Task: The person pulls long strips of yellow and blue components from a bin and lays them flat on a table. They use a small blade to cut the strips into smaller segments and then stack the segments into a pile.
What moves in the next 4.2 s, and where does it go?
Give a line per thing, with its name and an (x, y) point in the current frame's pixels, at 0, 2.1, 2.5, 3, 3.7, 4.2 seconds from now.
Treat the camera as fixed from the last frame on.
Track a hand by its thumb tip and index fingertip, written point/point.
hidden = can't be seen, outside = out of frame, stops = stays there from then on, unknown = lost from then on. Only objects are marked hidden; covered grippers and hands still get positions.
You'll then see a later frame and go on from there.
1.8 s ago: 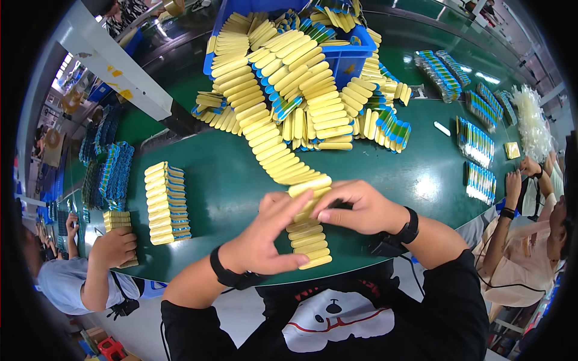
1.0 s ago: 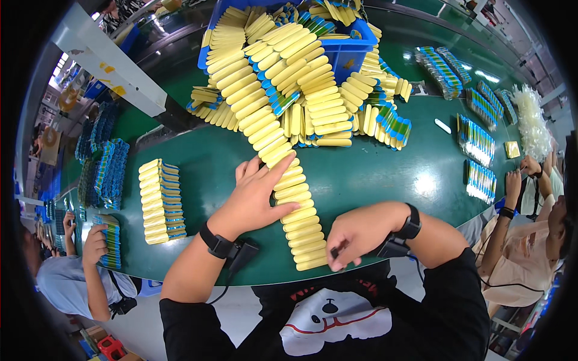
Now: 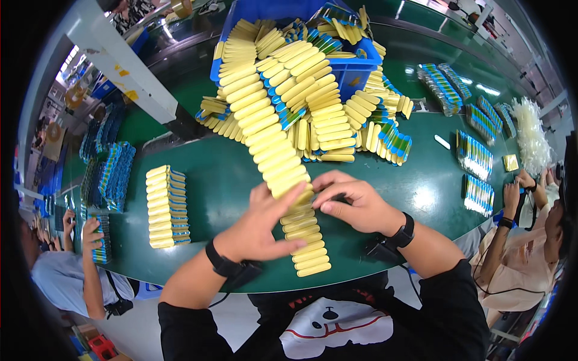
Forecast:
small black blade: (336, 198) (306, 207) (324, 193) (304, 206) stops
left hand: (302, 245)/(305, 184) (292, 215)/(292, 157) (294, 216)/(292, 158) (294, 216)/(291, 157) (295, 215)/(291, 153) (296, 215)/(290, 152)
right hand: (322, 210)/(315, 206) (296, 214)/(287, 208) (315, 202)/(309, 196) (295, 213)/(284, 207) (303, 212)/(294, 206) (299, 212)/(291, 205)

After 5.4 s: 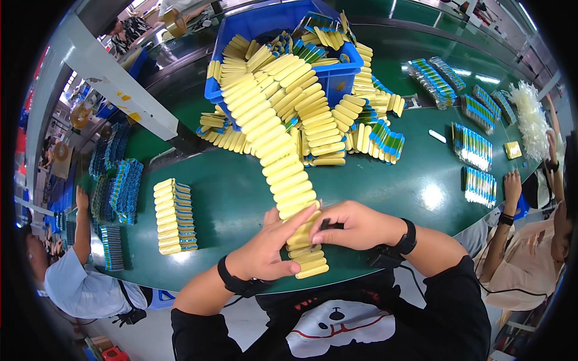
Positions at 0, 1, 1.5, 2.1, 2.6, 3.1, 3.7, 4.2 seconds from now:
long strip of yellow components: (278, 161) (271, 156) (273, 153) (274, 157) (267, 160) (272, 157) (259, 139) (274, 152)
small black blade: (331, 226) (324, 197) (306, 206) (333, 214) (323, 264) (323, 199) (317, 197) (341, 216)
left hand: (303, 270)/(309, 202) (296, 224)/(286, 177) (299, 225)/(287, 174) (309, 262)/(304, 200) (294, 230)/(283, 184) (300, 227)/(281, 174) (300, 227)/(274, 169) (305, 264)/(301, 203)
right hand: (316, 239)/(313, 239) (311, 214)/(304, 210) (302, 213)/(294, 204) (321, 234)/(316, 234) (318, 281)/(321, 283) (309, 210)/(302, 205) (315, 204)/(310, 195) (327, 234)/(321, 232)

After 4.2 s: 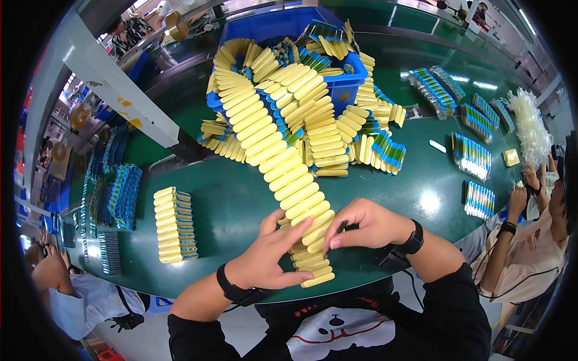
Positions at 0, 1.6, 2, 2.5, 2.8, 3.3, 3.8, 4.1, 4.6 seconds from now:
long strip of yellow components: (278, 162) (272, 164) (276, 158) (270, 171) (271, 171) (274, 160) (258, 143) (272, 164) (275, 176)
small black blade: (344, 227) (318, 211) (338, 228) (338, 264) (343, 260) (306, 224) (326, 200) (343, 222) (343, 262)
left hand: (308, 274)/(305, 214) (299, 232)/(295, 182) (318, 280)/(323, 225) (296, 232)/(289, 187) (296, 228)/(292, 190) (300, 228)/(298, 191) (300, 229)/(295, 188) (317, 276)/(323, 223) (297, 231)/(289, 193)
right hand: (331, 244)/(325, 243) (310, 217)/(303, 210) (323, 240)/(317, 235) (331, 282)/(333, 283) (336, 273)/(338, 273) (301, 226)/(293, 222) (322, 205)/(320, 201) (327, 238)/(322, 235) (338, 281)/(336, 281)

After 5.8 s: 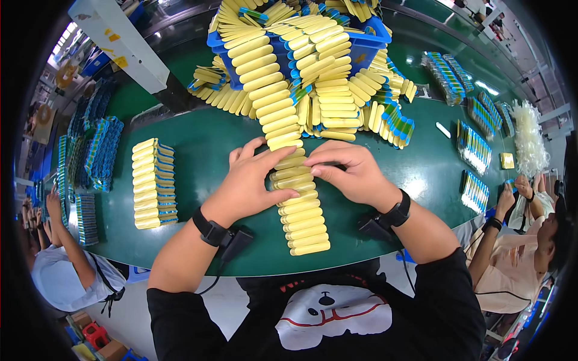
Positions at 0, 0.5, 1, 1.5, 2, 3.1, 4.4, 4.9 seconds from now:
long strip of yellow components: (279, 122) (278, 122) (274, 105) (259, 126) (272, 122) (266, 100) (275, 116) (274, 111)
small black blade: (329, 165) (310, 174) (343, 167) (342, 244) (347, 241) (334, 165) (339, 195) (308, 179)
left hand: (291, 199)/(294, 151) (294, 198)/(294, 151) (303, 217)/(304, 159) (289, 196)/(284, 146) (298, 191)/(291, 137) stops
right hand: (313, 172)/(305, 163) (303, 180)/(296, 172) (324, 175)/(319, 170) (337, 265)/(330, 262) (345, 260)/(342, 259) (325, 172)/(320, 163) (329, 227)/(324, 226) (300, 185)/(293, 177)

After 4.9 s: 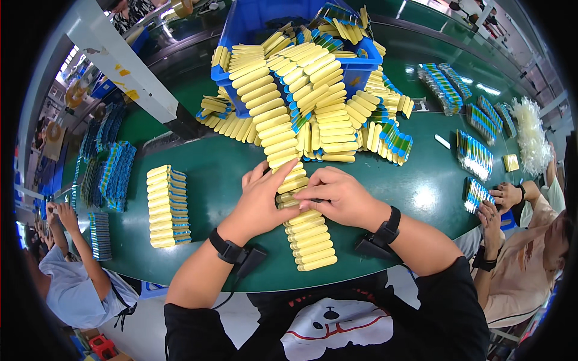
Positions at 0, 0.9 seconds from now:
small black blade: (312, 200) (342, 225)
left hand: (300, 210)/(296, 161) (313, 254)/(314, 197)
right hand: (305, 206)/(298, 198) (331, 244)/(325, 243)

